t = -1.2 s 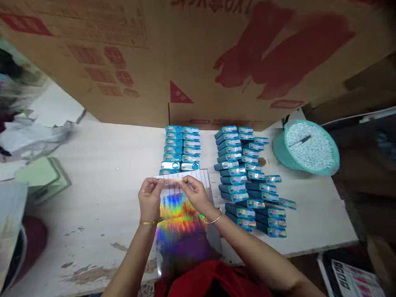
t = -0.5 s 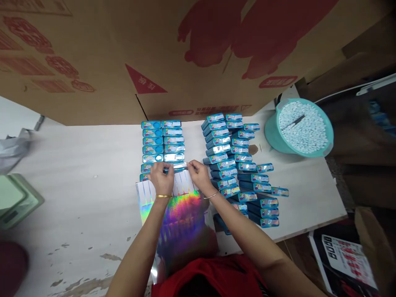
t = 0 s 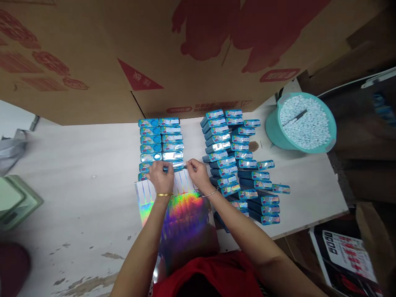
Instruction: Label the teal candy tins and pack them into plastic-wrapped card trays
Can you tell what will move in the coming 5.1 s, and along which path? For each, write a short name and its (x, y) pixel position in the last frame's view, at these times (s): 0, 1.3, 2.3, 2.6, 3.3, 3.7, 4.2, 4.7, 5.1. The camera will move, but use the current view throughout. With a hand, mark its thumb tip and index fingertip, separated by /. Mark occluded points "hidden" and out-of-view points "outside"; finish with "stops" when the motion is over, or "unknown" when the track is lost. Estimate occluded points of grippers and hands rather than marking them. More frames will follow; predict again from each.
holographic label sheet: (176, 219) (180, 216) (150, 266) (158, 245) (159, 236) (157, 236) (156, 225) (161, 223) (161, 223)
holographic label strip: hidden hidden hidden hidden hidden hidden (188, 232) (182, 189) (183, 175)
left hand: (171, 164)/(170, 167) (157, 233)/(152, 221) outside (133, 248)/(121, 231) (163, 209)/(163, 202) (175, 203)/(178, 198) (185, 235)/(185, 237) (178, 189)/(171, 191) (176, 173)/(173, 175)
right hand: (187, 163)/(186, 168) (204, 187)/(202, 177) outside (155, 244)/(164, 252) (178, 205)/(181, 209) (180, 200)/(182, 206) (188, 193)/(189, 198) (191, 187)/(191, 190) (193, 172)/(194, 177)

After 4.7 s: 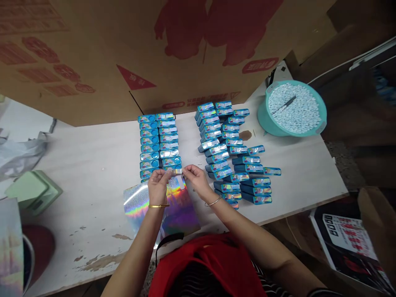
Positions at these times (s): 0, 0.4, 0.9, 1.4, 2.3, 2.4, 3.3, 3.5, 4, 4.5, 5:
holographic label sheet: (162, 208) (162, 208) (162, 208) (162, 208) (160, 208) (159, 209) (160, 209) (160, 209) (160, 209) (160, 209) (159, 221)
holographic label strip: (175, 172) (177, 161) (176, 160) hidden hidden hidden hidden hidden hidden hidden hidden
holographic label strip: hidden hidden hidden hidden hidden (178, 198) (178, 168) (178, 168) hidden hidden hidden
left hand: (171, 171)/(166, 174) (171, 160)/(169, 162) (170, 161)/(169, 163) (168, 161)/(162, 158) (177, 198)/(178, 197) (177, 203)/(178, 204) (171, 168)/(170, 170) (171, 169)/(170, 170) (172, 168)/(161, 165) (169, 169)/(164, 166) (166, 190)/(163, 185)
right hand: (182, 169)/(184, 173) (185, 158)/(187, 163) (184, 157)/(185, 161) (186, 163)/(187, 160) (179, 172)/(183, 180) (179, 173)/(181, 178) (184, 162)/(187, 167) (183, 162)/(187, 168) (186, 173)/(181, 166) (185, 176)/(183, 166) (174, 186)/(174, 185)

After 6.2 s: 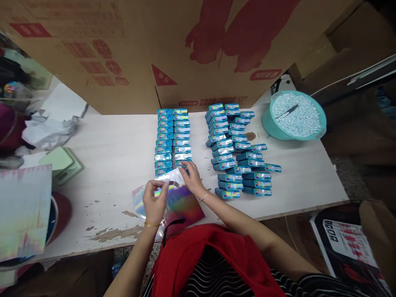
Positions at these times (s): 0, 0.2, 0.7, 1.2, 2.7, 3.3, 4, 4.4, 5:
holographic label strip: (173, 184) (178, 173) (187, 161) hidden hidden hidden hidden hidden hidden
holographic label strip: hidden hidden hidden hidden (168, 194) (190, 170) hidden hidden hidden
left hand: (167, 184)/(164, 186) (173, 172)/(167, 176) (182, 161)/(181, 163) (182, 162)/(173, 158) (164, 197)/(162, 199) (183, 170)/(182, 174) (182, 169)/(173, 164) (160, 175)/(161, 171) (158, 186)/(160, 185)
right hand: (181, 168)/(180, 167) (188, 170)/(183, 177) (195, 160)/(195, 166) (194, 162)/(192, 160) (168, 171)/(168, 171) (198, 169)/(200, 176) (195, 172)/(192, 169) (179, 178)/(177, 167) (167, 183)/(165, 176)

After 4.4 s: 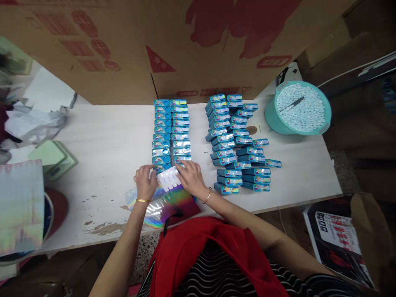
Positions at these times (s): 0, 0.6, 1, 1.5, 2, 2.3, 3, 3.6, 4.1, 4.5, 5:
holographic label sheet: (163, 198) (164, 202) (164, 204) (161, 203) (161, 203) (161, 203) (159, 210) (148, 214) (155, 210) (151, 209) (155, 218)
holographic label strip: hidden hidden hidden (183, 182) (189, 173) (188, 173) hidden hidden hidden hidden hidden
holographic label strip: hidden hidden hidden hidden hidden hidden hidden hidden hidden (148, 205) (178, 193)
left hand: (158, 171)/(158, 168) (155, 183)/(158, 182) (163, 200)/(162, 201) (177, 181)/(173, 184) (183, 174)/(182, 177) (183, 174)/(179, 172) (150, 184)/(150, 180) (148, 188)/(150, 185) (148, 187)/(152, 185) (145, 208)/(144, 209) (173, 195)/(168, 197)
right hand: (177, 175)/(176, 164) (165, 180)/(163, 173) (165, 180)/(163, 172) (192, 182)/(192, 188) (197, 173)/(196, 178) (196, 173)/(194, 175) (170, 186)/(160, 178) (157, 173)/(161, 174) (159, 178)/(161, 179) (158, 179)/(159, 178) (186, 194)/(185, 198)

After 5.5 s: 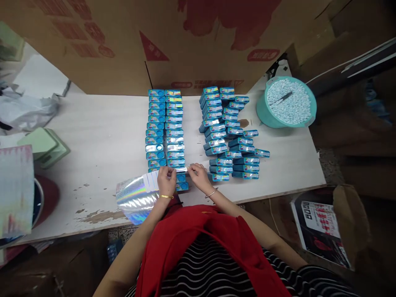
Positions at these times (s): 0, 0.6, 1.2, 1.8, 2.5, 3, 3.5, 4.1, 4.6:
holographic label sheet: (144, 196) (144, 196) (144, 196) (157, 182) (196, 162) (240, 142) (240, 142) (240, 142) (238, 135)
holographic label strip: hidden hidden hidden hidden (159, 154) (182, 167) (183, 176) hidden hidden
left hand: (175, 170)/(175, 173) (175, 170)/(171, 165) (145, 171)/(142, 165) (137, 161)/(144, 158) (156, 158)/(153, 159) (178, 166)/(171, 168) (176, 177)/(175, 179) (175, 176)/(163, 172) (228, 123)/(230, 121)
right hand: (189, 168)/(188, 173) (190, 170)/(188, 167) (176, 171)/(178, 157) (147, 154)/(150, 159) (200, 128)/(200, 134) (204, 153)/(199, 159) (190, 175)/(190, 180) (188, 177)/(186, 176) (251, 125)/(245, 123)

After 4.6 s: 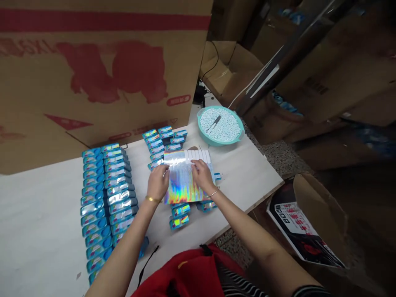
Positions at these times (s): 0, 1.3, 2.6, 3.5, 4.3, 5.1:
holographic label sheet: (187, 176) (191, 182) (193, 185) stops
teal candy tin: (118, 181) (118, 181) (118, 181) (118, 181) (118, 181) (119, 198)
teal candy tin: (119, 190) (119, 190) (119, 190) (119, 190) (131, 201) (136, 196)
teal candy tin: (121, 198) (121, 198) (121, 198) (121, 198) (136, 207) (143, 210)
teal candy tin: (123, 207) (123, 207) (123, 207) (123, 207) (137, 217) (141, 219)
teal candy tin: (124, 217) (124, 217) (124, 217) (124, 217) (147, 224) (154, 222)
teal candy tin: (123, 228) (123, 228) (123, 228) (123, 228) (149, 233) (155, 232)
teal candy tin: (133, 249) (133, 249) (133, 249) (133, 249) (153, 242) (158, 242)
teal candy tin: (137, 261) (137, 261) (137, 261) (137, 261) (158, 251) (161, 251)
holographic label strip: hidden (165, 191) (144, 259) hidden hidden hidden
left hand: (168, 172)/(171, 169) (164, 193)/(163, 195) (135, 263)/(134, 265) (145, 268)/(130, 246) (159, 252)/(152, 224) (116, 194)/(118, 194)
right hand: (192, 166)/(187, 163) (180, 179)/(183, 165) (152, 257)/(156, 263) (154, 239)/(153, 219) (127, 220)/(122, 206) (103, 170)/(107, 156)

